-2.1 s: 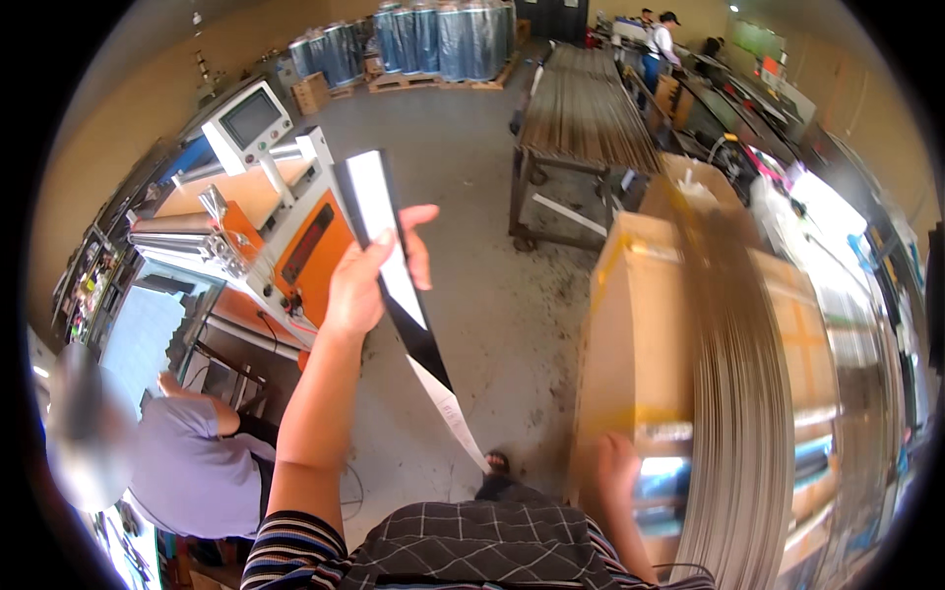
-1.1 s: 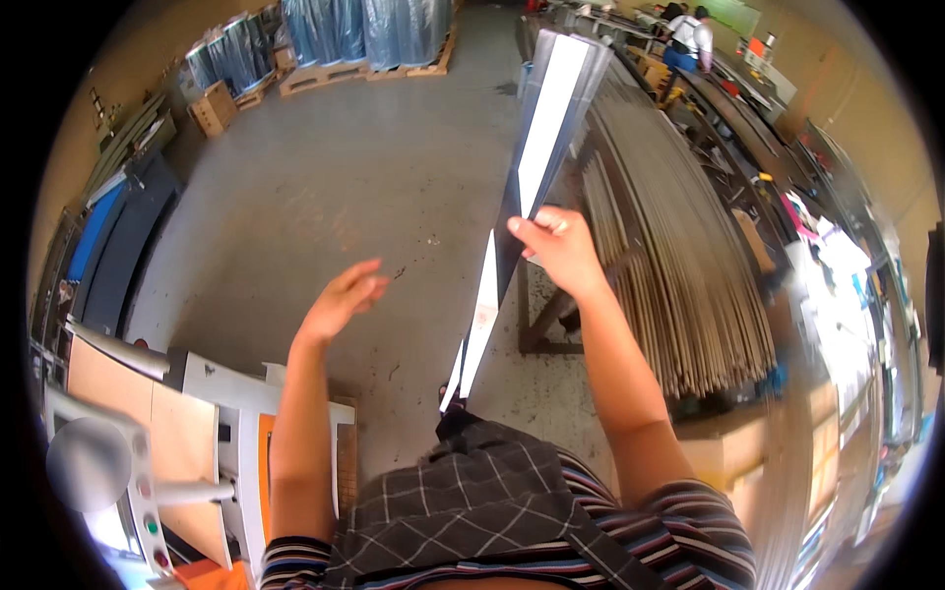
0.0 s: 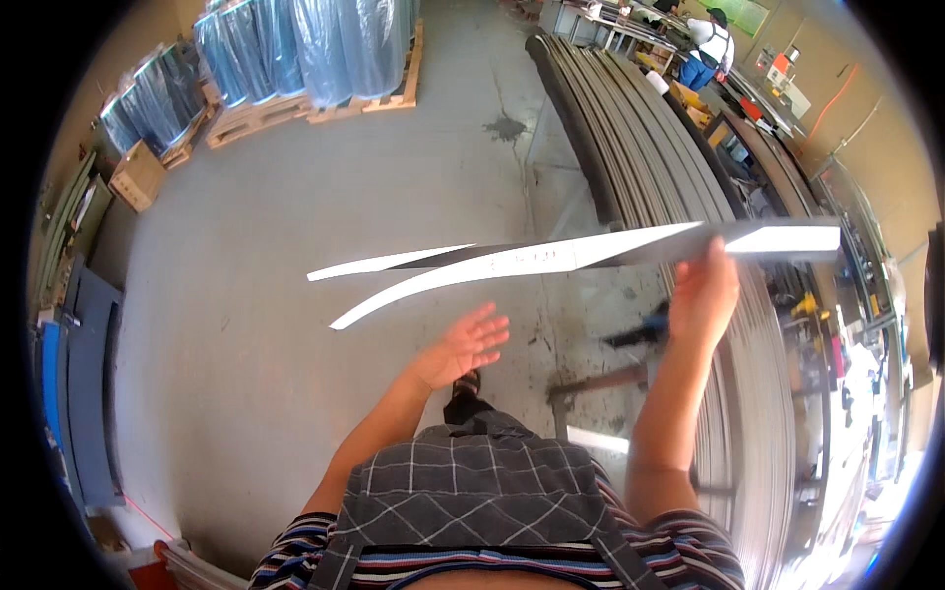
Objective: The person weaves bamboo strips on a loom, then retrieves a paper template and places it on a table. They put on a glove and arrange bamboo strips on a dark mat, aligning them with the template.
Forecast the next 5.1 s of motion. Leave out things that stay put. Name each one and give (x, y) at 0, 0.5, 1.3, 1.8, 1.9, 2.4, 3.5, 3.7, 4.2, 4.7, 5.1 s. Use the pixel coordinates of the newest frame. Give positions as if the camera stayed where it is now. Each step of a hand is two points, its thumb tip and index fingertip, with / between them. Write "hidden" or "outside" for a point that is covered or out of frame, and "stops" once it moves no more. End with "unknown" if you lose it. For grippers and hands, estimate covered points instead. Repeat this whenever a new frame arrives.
black and white paper template strips: (591, 251) (518, 91) (500, 20) (509, 6) (520, 4) (579, 3) (685, 51) (697, 55) (726, 73) (761, 87) (780, 108)
left hand: (469, 347)/(489, 315) (413, 108)/(421, 104) (430, 20)/(432, 23) outside outside outside (681, 36)/(684, 41) (686, 39)/(689, 44) (728, 55)/(729, 60) (762, 86)/(762, 89) (781, 107)/(782, 111)
right hand: (717, 242)/(708, 240) (580, 86)/(573, 88) (538, 14)/(538, 17) (548, 12)/(550, 15) (559, 16)/(561, 19) (604, 31)/(608, 35) (700, 72)/(703, 76) (714, 76)/(716, 79) (725, 100)/(723, 100) (745, 111)/(745, 114) (761, 123)/(761, 126)

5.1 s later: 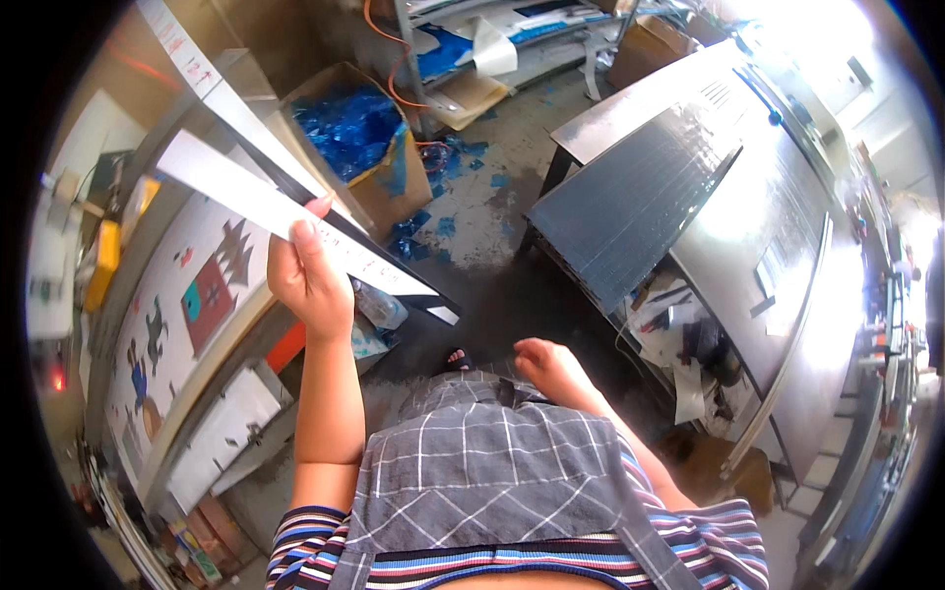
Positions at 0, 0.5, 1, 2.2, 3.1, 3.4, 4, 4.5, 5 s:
black and white paper template strips: (317, 236) (354, 107) (328, 121) (385, 113) (391, 97) (391, 87) (385, 69) (388, 41) (481, 7)
left hand: (299, 225)/(322, 203) (353, 106)/(361, 101) (344, 125)/(349, 121) (395, 123)/(397, 123) (394, 98)/(397, 101) (395, 89)/(399, 91) (392, 75)/(397, 75) (405, 75)/(412, 66) (471, 37)/(482, 29)
right hand: (520, 362)/(519, 349) (512, 212)/(512, 208) (515, 220)/(518, 219) (538, 213)/(532, 209) (550, 155)/(552, 146) (563, 137)/(589, 128) (564, 141)/(591, 128) (567, 147)/(592, 132) (567, 148)/(591, 136)

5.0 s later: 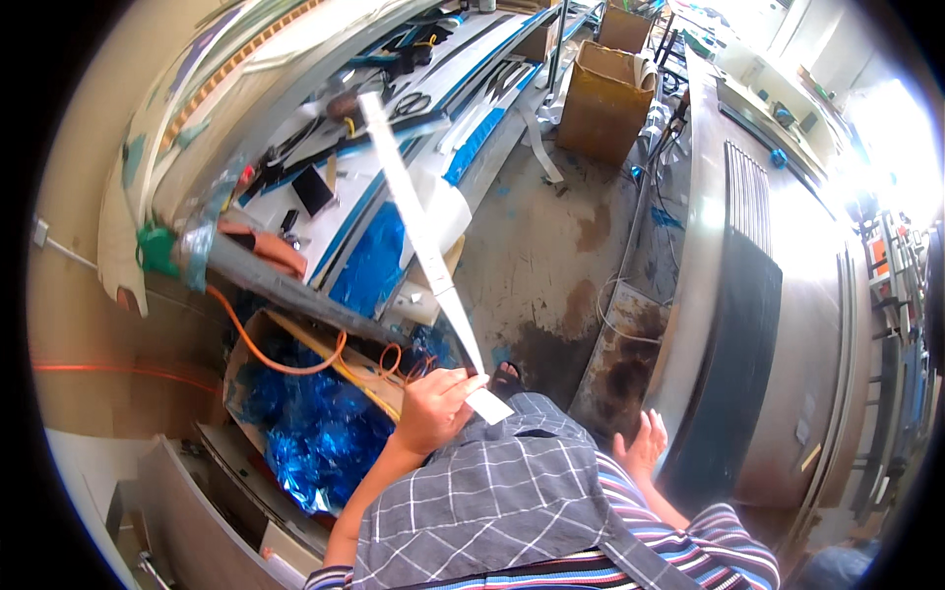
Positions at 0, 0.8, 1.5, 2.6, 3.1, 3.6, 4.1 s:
black and white paper template strips: (446, 295) (521, 119) (496, 40) (484, 46) (522, 100) hidden hidden
left hand: (472, 400)/(482, 381) (535, 117)/(543, 121) (463, 66)/(456, 66) (461, 56)/(463, 59) (500, 139)/(503, 138) (521, 149)/(519, 154) (599, 171)/(597, 174)
right hand: (622, 436)/(646, 411) (568, 222)/(560, 219) (518, 32)/(519, 32) (504, 41)/(490, 28) (546, 68)/(531, 68) (506, 90)/(499, 89) (533, 117)/(521, 124)

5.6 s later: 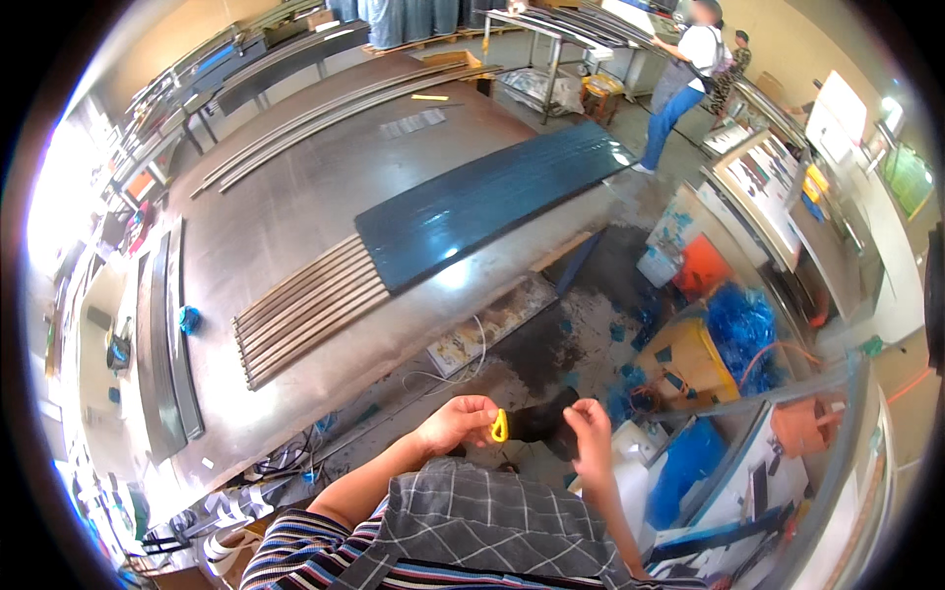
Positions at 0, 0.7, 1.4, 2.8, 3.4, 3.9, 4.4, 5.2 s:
left hand: (493, 407)/(498, 418) (382, 337)/(400, 343) (403, 286)/(405, 284) (447, 286)/(436, 280) (475, 325)/(470, 321) (486, 297)/(481, 297) (574, 246)/(569, 243) (331, 384)/(321, 387)
right hand: (567, 411)/(572, 408) (454, 303)/(456, 303) (414, 271)/(414, 251) (452, 253)/(436, 247) (439, 269)/(427, 260) (451, 259)/(442, 244) (494, 196)/(485, 192) (633, 166)/(626, 170)

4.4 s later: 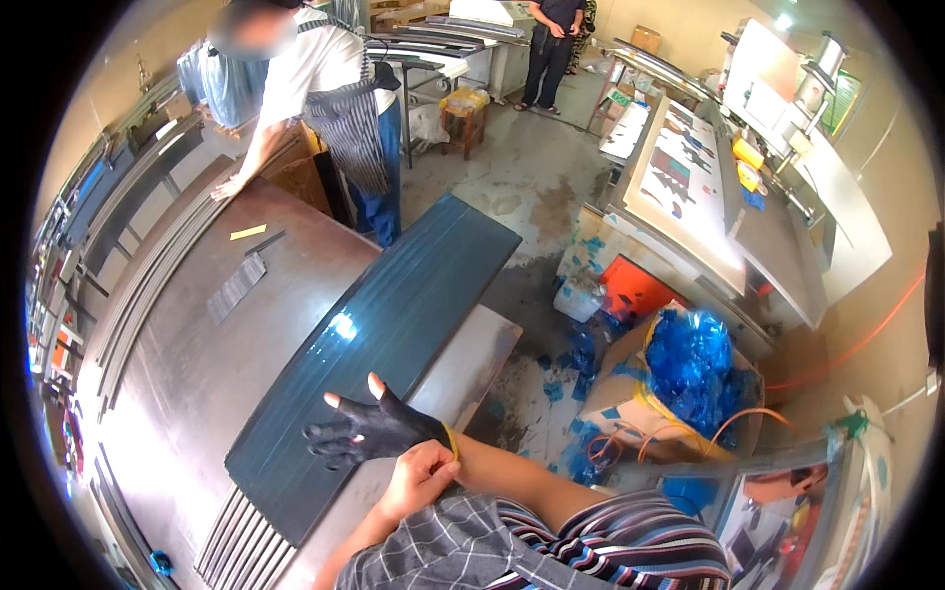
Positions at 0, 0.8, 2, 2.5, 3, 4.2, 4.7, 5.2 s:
single rod with narrow dark blue sheet: hidden (395, 433) (364, 516) (358, 526) (385, 482) (363, 511) (388, 478) (415, 450)
left hand: (455, 465)/(447, 465) (299, 589)/outside outside outside outside outside outside outside
right hand: (339, 416)/(328, 408) (516, 231)/(508, 236) (456, 368)/(446, 334) outside/(297, 576) (407, 440)/(408, 397) outside/(296, 563) (440, 376)/(453, 337) (508, 276)/(525, 256)

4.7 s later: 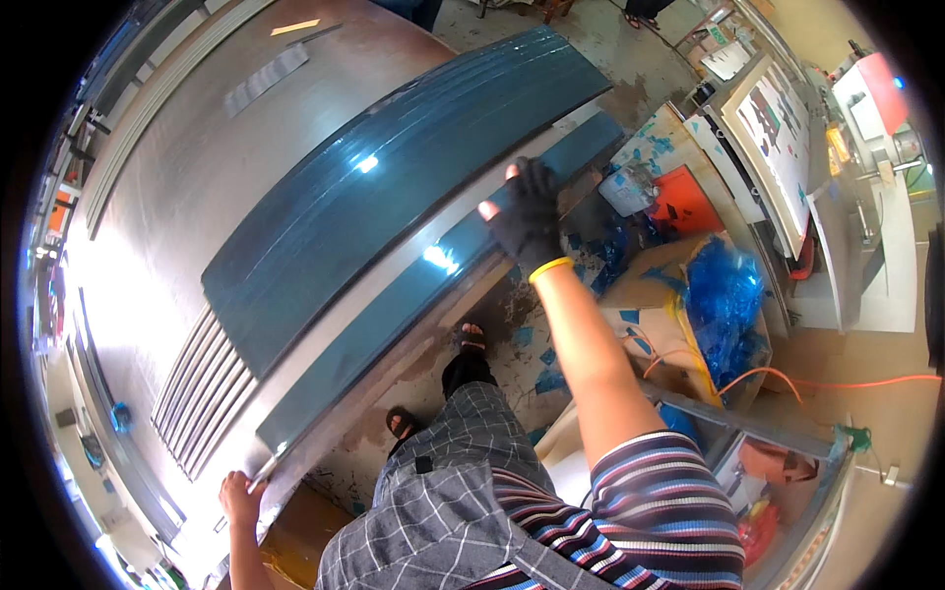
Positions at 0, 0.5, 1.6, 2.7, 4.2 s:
single rod with narrow dark blue sheet: (391, 317) (432, 288) (317, 390) (321, 383) (352, 349)
left hand: (262, 488)/(247, 487) (260, 500)/(247, 499) (274, 465)/(260, 467) (276, 462)/(261, 463) (269, 492)/(256, 491)
right hand: (487, 204)/(516, 165) (586, 126)/(607, 114) (291, 426)/(290, 424) (298, 414)/(305, 403) (559, 426)/(555, 409)

